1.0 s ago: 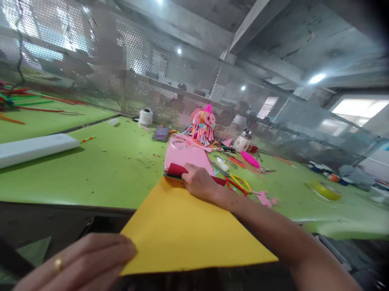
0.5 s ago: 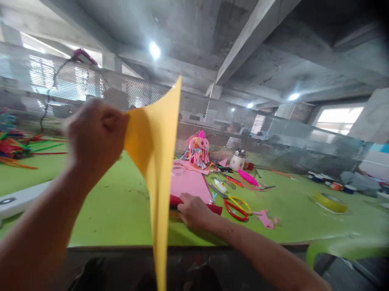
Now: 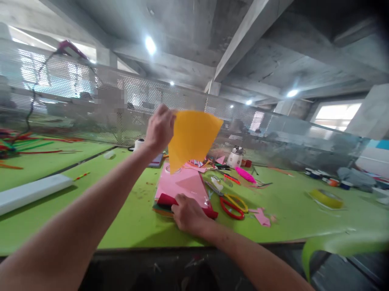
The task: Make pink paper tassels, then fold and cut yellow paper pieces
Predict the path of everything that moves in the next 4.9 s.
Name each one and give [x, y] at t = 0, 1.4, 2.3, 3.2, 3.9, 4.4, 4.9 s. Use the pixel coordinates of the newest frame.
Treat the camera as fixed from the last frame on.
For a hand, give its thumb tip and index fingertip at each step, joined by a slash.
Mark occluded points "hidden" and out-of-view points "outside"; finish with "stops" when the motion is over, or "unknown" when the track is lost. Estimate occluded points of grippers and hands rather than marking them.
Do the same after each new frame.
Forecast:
yellow paper sheet: [191, 137] [207, 171] [196, 177] [192, 168] [203, 170] [202, 177] [206, 171]
red-topped stack of colored paper: [182, 205] [183, 215] stops
left hand: [174, 119]/[177, 116] [196, 151]/[193, 152] [183, 189]/[185, 193] [178, 180]/[179, 177] [186, 165]/[185, 170] [195, 177]/[193, 179] [190, 163]/[194, 165]
right hand: [176, 213]/[176, 214] [166, 245]/[169, 244] [225, 183]/[223, 187] [195, 192]/[190, 190] [210, 182]/[203, 185] [215, 190]/[213, 195] [223, 174]/[224, 175]

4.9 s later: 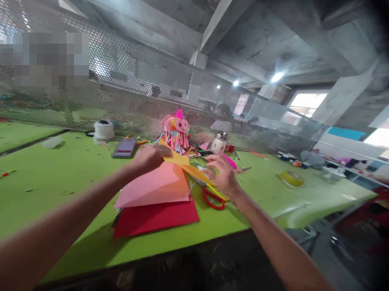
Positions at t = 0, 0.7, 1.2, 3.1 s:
yellow paper sheet: [185, 167] [203, 162] [206, 181] [197, 190]
pink paper in clear plastic sleeve: [155, 185] [155, 185] [155, 185] [156, 175]
red and yellow scissors: [213, 196] [215, 192] [235, 182] [209, 191]
left hand: [166, 155]/[172, 157] [184, 156]/[190, 158] [194, 185]/[192, 189] [143, 175]/[138, 173]
right hand: [205, 169]/[206, 169] [220, 196]/[214, 184] [238, 185]/[232, 181] [176, 197]/[169, 184]

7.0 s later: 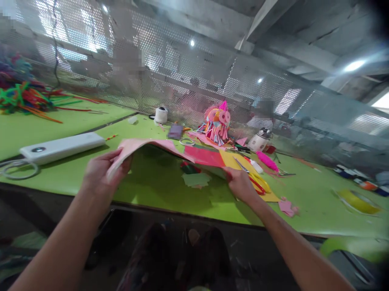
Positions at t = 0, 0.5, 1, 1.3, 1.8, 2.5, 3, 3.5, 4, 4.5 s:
red-topped stack of colored paper: [205, 158] [239, 152] [247, 153] [248, 155] [236, 179] [229, 189] [232, 194] [237, 202] [235, 220] [224, 229]
pink paper in clear plastic sleeve: [149, 150] [167, 168] [179, 160] [188, 180] [183, 161] stops
left hand: [123, 154]/[131, 146] [146, 169]/[149, 160] [162, 164]/[164, 156] [173, 175]/[168, 173] [199, 178]/[199, 161] [199, 198]/[205, 192] [201, 203]/[207, 196] [198, 202]/[207, 195] [199, 223]/[218, 219] [187, 167]/[181, 166]
right hand: [227, 177]/[217, 172] [258, 167]/[256, 164] [261, 170]/[262, 179] [268, 174]/[266, 181] [256, 188]/[249, 185] [290, 238]/[285, 228] [288, 255]/[278, 246] [292, 231]/[277, 228] [260, 225]/[248, 214] [258, 249]/[250, 237]

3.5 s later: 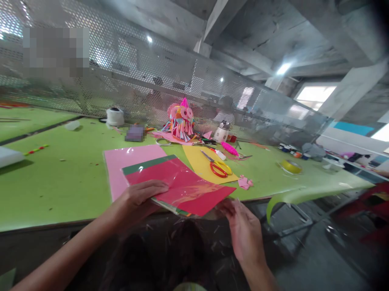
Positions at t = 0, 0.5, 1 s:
red-topped stack of colored paper: [179, 186] [181, 203] [183, 215]
left hand: [160, 200]/[169, 191] [161, 220]/[180, 209] [148, 168]/[143, 169]
right hand: [238, 200]/[230, 201] [217, 203]/[209, 198] [219, 224]/[214, 217]

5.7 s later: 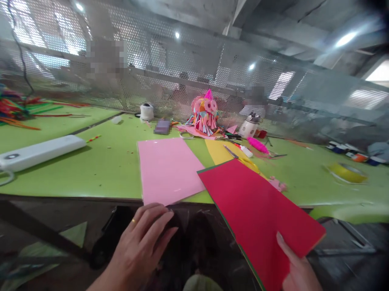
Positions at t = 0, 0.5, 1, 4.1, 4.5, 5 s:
red-topped stack of colored paper: [258, 217] [259, 225] [257, 225] [202, 240] [215, 231] [214, 218]
pink paper in clear plastic sleeve: [169, 168] [172, 165] [173, 168] [174, 162] [174, 162] [171, 160]
left hand: [166, 229]/[172, 221] [169, 201]/[176, 197] [171, 179]/[168, 186] [163, 163]/[165, 166] [168, 164]/[171, 166] [167, 163]/[170, 166]
right hand: [278, 233]/[270, 227] [283, 246]/[274, 240] [280, 250]/[278, 237] [250, 278]/[239, 253] [255, 275]/[245, 261] [248, 254]/[242, 243]

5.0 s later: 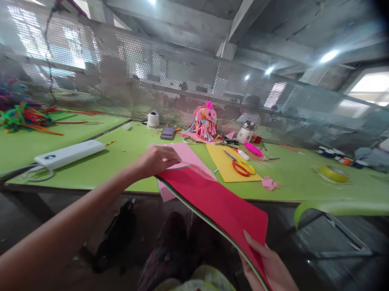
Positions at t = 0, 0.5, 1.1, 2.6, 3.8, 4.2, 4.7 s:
red-topped stack of colored paper: [218, 207] [210, 205] [201, 192] [185, 170] [177, 162] [179, 162] [178, 137]
pink paper in clear plastic sleeve: [182, 158] [179, 156] [173, 155] [176, 163] [173, 158] [177, 159] [176, 133]
left hand: [180, 161]/[182, 164] [178, 164]/[181, 167] [181, 174]/[181, 177] [164, 143]/[158, 147] [160, 139]/[159, 139] [160, 143]/[164, 139] [155, 126]/[151, 112]
right hand: [246, 231]/[241, 226] [230, 215]/[230, 209] [217, 198]/[219, 195] [201, 176]/[202, 171] [201, 159]/[199, 159] [206, 158]/[203, 158] [225, 139]/[215, 141]

